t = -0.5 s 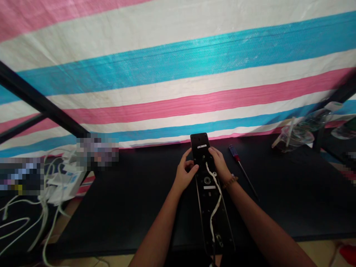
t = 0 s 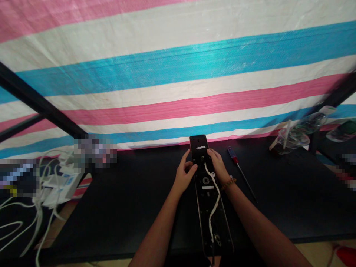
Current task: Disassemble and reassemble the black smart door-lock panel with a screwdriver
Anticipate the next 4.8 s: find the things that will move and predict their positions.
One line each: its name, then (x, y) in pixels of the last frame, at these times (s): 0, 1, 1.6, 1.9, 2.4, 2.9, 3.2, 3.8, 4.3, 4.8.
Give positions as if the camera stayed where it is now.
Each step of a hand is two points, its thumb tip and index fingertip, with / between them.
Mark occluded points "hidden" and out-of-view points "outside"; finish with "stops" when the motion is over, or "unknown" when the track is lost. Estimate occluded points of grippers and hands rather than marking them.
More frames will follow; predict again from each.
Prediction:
screwdriver with purple and red handle: (240, 168) (240, 168) (240, 168) (240, 168) (240, 168) (240, 168) (240, 168) (240, 168) (239, 169) (254, 160)
right hand: (207, 150)/(204, 153) (206, 150)/(203, 146) (207, 151)/(204, 148) (207, 151)/(204, 147) (207, 151)/(204, 147) (206, 151)/(204, 147) (207, 151)/(205, 145) (208, 151)/(206, 144) (235, 171)/(238, 171) (234, 164)/(230, 167)

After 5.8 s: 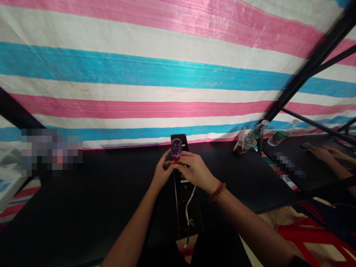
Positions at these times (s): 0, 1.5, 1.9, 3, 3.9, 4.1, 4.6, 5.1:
screwdriver with purple and red handle: (176, 159) (178, 156) (173, 158) (182, 161) (189, 159) (205, 154) (212, 128) (202, 121)
left hand: (177, 164)/(172, 149) (175, 174)/(177, 170) (175, 174)/(178, 171) (175, 174)/(177, 171) (176, 173)/(176, 172) (175, 172)/(176, 174) stops
right hand: (172, 165)/(170, 169) (172, 163)/(174, 162) (170, 164)/(168, 161) (177, 163)/(175, 164) (183, 164)/(174, 165) (194, 157)/(185, 157) (203, 129)/(197, 131) (194, 123)/(191, 127)

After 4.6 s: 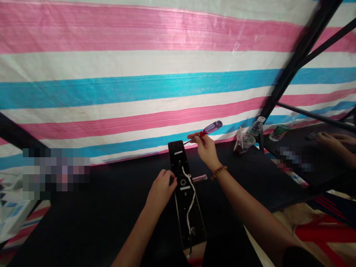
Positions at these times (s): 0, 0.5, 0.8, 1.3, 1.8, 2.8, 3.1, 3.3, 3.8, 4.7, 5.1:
screwdriver with purple and red handle: (202, 133) (193, 128) (185, 128) (186, 125) (185, 126) (185, 125) stops
left hand: (175, 178)/(175, 181) (174, 178)/(175, 180) (174, 176)/(175, 179) (175, 179)/(176, 181) (176, 180)/(176, 181) (175, 181)/(176, 182) (176, 181)/(175, 182) (175, 182)/(175, 183) (174, 182)/(178, 181) (149, 192)/(152, 192) (176, 177)/(172, 168)
right hand: (195, 135)/(191, 138) (187, 130)/(185, 134) (183, 131)/(179, 135) (182, 129)/(180, 133) (180, 130)/(179, 134) (181, 128)/(179, 132) (180, 129)/(179, 133) (180, 129)/(179, 134) (180, 129)/(179, 133) (179, 128)/(181, 131) (180, 127)/(180, 130)

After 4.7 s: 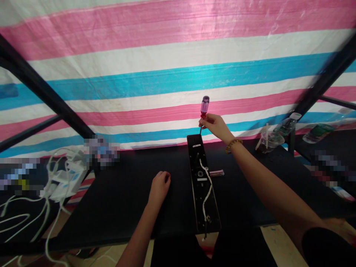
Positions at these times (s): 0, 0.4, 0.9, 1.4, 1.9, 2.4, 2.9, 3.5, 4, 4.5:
left hand: (168, 178)/(171, 178) (193, 168)/(189, 159) (194, 170)/(189, 160) (194, 170)/(189, 160) (196, 171)/(190, 161) (198, 137)/(199, 134) unknown

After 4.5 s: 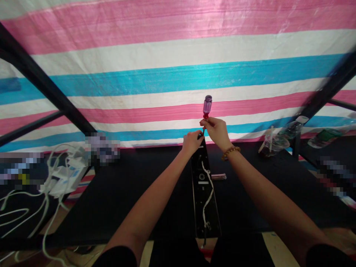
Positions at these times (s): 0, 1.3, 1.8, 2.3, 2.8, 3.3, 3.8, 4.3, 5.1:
black lock back cover plate: (204, 185) (204, 185) (204, 185) (204, 185) (204, 185) (204, 185) (218, 175) (269, 174) (245, 186)
screwdriver with purple and red handle: (205, 116) (239, 118) (257, 143) (245, 168) (249, 169) stops
left hand: (204, 137)/(204, 136) (203, 136)/(204, 138) (199, 134)/(201, 134) (164, 171)/(165, 169) (173, 174)/(175, 174) (178, 178)/(180, 174) (200, 185)/(198, 172) (202, 180)/(203, 173) (192, 177)/(193, 171)
right hand: (202, 121)/(202, 125) (230, 122)/(226, 121) (248, 145)/(244, 145) (244, 169)/(242, 170) (225, 170)/(222, 167) (199, 157)/(195, 156) (219, 163)/(212, 162) (257, 167)/(251, 164) (230, 162)/(227, 162)

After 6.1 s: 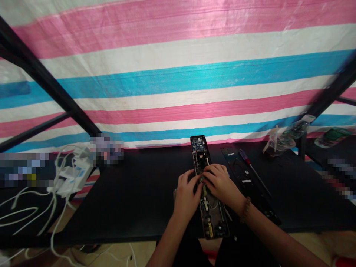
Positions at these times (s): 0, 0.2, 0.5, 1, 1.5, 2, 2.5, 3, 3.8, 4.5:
small round metal lock part: (202, 178) (202, 178) (203, 176) (215, 177) (225, 179) (235, 180) (235, 180) (235, 180) (235, 180) hidden
thin white connector wire: (195, 162) (195, 162) (195, 162) (195, 162) (195, 162) (197, 175) (198, 180) (195, 173) (189, 183) (194, 184)
left hand: (198, 184)/(200, 176) (200, 182)/(202, 174) (199, 181)/(201, 175) (195, 170)/(197, 165) (193, 152)/(195, 150) (194, 151)/(194, 153) (194, 153)/(196, 154) (187, 153)/(187, 151) (183, 157)/(184, 158) (197, 161)/(193, 163)
right hand: (204, 179)/(201, 177) (206, 178)/(202, 177) (207, 175)/(202, 174) (236, 179)/(233, 177) (232, 179)/(230, 174) (199, 166)/(196, 163) (201, 164)/(197, 164) (200, 165)/(198, 167) (188, 153)/(188, 157) (208, 163)/(205, 155)

